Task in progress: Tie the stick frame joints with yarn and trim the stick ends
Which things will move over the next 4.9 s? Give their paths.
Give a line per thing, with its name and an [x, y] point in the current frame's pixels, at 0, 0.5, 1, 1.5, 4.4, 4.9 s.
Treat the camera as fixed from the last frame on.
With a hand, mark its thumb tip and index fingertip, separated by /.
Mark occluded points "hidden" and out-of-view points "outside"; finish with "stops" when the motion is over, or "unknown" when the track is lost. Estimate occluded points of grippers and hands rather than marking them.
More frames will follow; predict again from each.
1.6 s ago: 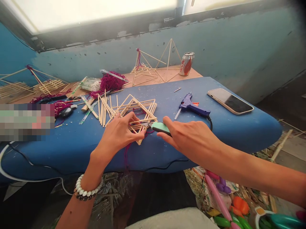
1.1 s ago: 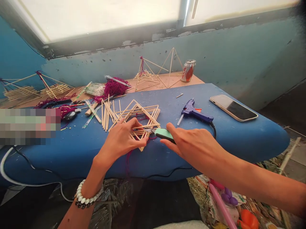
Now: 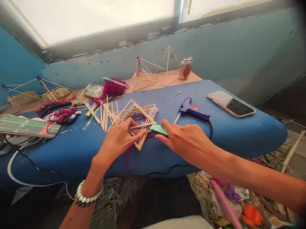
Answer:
star-shaped wooden stick frame: [137, 122] [145, 124] [142, 124] [137, 121] [149, 126] [148, 124]
green and black utility knife: [161, 130] [173, 137] [182, 147] [158, 161] hidden hidden
left hand: [145, 130]/[136, 130] [146, 130]/[142, 133] [148, 131]/[146, 129] [139, 134]/[140, 136] [145, 146]/[147, 139] [141, 140]/[144, 137]
right hand: [159, 135]/[168, 132] [171, 143]/[179, 139] [184, 147]/[184, 146] [166, 148]/[163, 155] unknown

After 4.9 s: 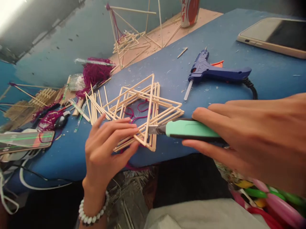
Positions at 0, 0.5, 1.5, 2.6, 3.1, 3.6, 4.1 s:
star-shaped wooden stick frame: [142, 113] [139, 112] [137, 112] [135, 109] [135, 110] stops
green and black utility knife: hidden [184, 131] [185, 132] [180, 126] [181, 129] [186, 133] [191, 130]
left hand: [137, 138]/[139, 134] [134, 133]/[139, 134] [137, 131]/[140, 130] [137, 128]/[138, 128] stops

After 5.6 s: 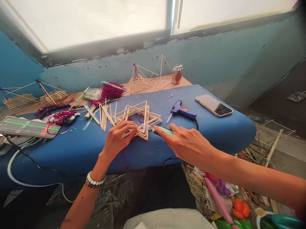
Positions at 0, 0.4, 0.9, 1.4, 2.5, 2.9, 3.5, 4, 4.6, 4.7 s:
green and black utility knife: [166, 132] [167, 132] [169, 132] [169, 132] [164, 131] [166, 133] [228, 131] [170, 151] [162, 159] [161, 159]
left hand: [138, 130]/[138, 130] [138, 130]/[138, 130] [138, 131]/[139, 130] [138, 131]/[138, 131] [137, 129]/[138, 129] [137, 129]/[137, 129] [135, 131]/[136, 131] [130, 136]/[132, 132] [139, 136]/[139, 133] [137, 136]/[140, 132]
right hand: [170, 138]/[155, 128] [170, 138]/[156, 127] [174, 139]/[158, 128] [173, 138]/[157, 127] [167, 137]/[154, 125] [165, 139]/[156, 126] [222, 140]/[215, 120] [171, 142]/[163, 138] [162, 148]/[157, 139] [161, 150]/[157, 141]

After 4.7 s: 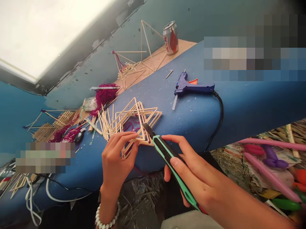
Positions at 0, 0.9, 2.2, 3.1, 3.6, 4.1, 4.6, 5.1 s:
star-shaped wooden stick frame: [135, 125] [132, 126] [131, 127] [131, 127] [130, 125] stops
green and black utility knife: [174, 167] [168, 164] hidden [166, 157] [164, 149] [169, 157] [163, 152] [161, 146]
left hand: [138, 141]/[139, 137] [138, 138]/[141, 136] [136, 137]/[138, 134] [136, 136]/[138, 133] [135, 135]/[137, 132] stops
right hand: [170, 157]/[164, 140] [161, 170]/[156, 147] unknown

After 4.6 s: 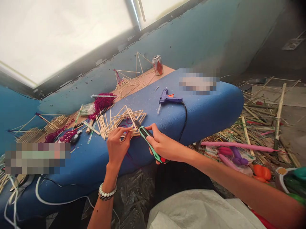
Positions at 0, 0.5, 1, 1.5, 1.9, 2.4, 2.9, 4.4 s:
star-shaped wooden stick frame: [126, 124] [125, 124] [124, 127] [121, 129] [121, 129] [130, 125] [121, 127] [111, 120]
green and black utility knife: [150, 141] [149, 138] [159, 142] [161, 136] [154, 137] [167, 144] [160, 124] [139, 119]
left hand: [131, 131]/[133, 129] [130, 130]/[131, 128] [131, 132]/[132, 130] [129, 131]/[132, 133] [129, 131]/[132, 133] [133, 132]/[135, 133] [115, 139]/[119, 138] [112, 114]/[114, 115]
right hand: [146, 138]/[145, 134] [142, 132]/[141, 129] [147, 135]/[148, 132] [148, 132]/[158, 123] [142, 131]/[148, 126] [151, 136]/[158, 130] [153, 119]/[155, 113] [113, 112]/[114, 116]

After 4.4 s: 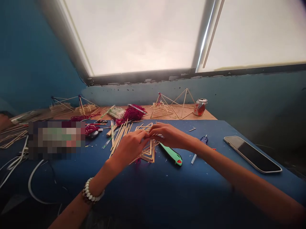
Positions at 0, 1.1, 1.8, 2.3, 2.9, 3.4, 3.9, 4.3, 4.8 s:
star-shaped wooden stick frame: [145, 142] [138, 145] [126, 125] [133, 124] [134, 128] [128, 129] stops
left hand: [149, 138]/[149, 139] [134, 159]/[141, 141] [131, 129]/[134, 124] [136, 138]/[137, 135] [137, 141]/[137, 138] [131, 132]/[134, 131] [130, 128]/[132, 133] [129, 125]/[136, 130] [132, 130]/[133, 135]
right hand: [151, 136]/[149, 140] [138, 149]/[145, 151] [135, 133]/[131, 133] [132, 143]/[138, 142] [135, 143]/[137, 145] [135, 137]/[135, 136] [137, 134]/[137, 138] [139, 137]/[136, 137] [135, 139]/[138, 139]

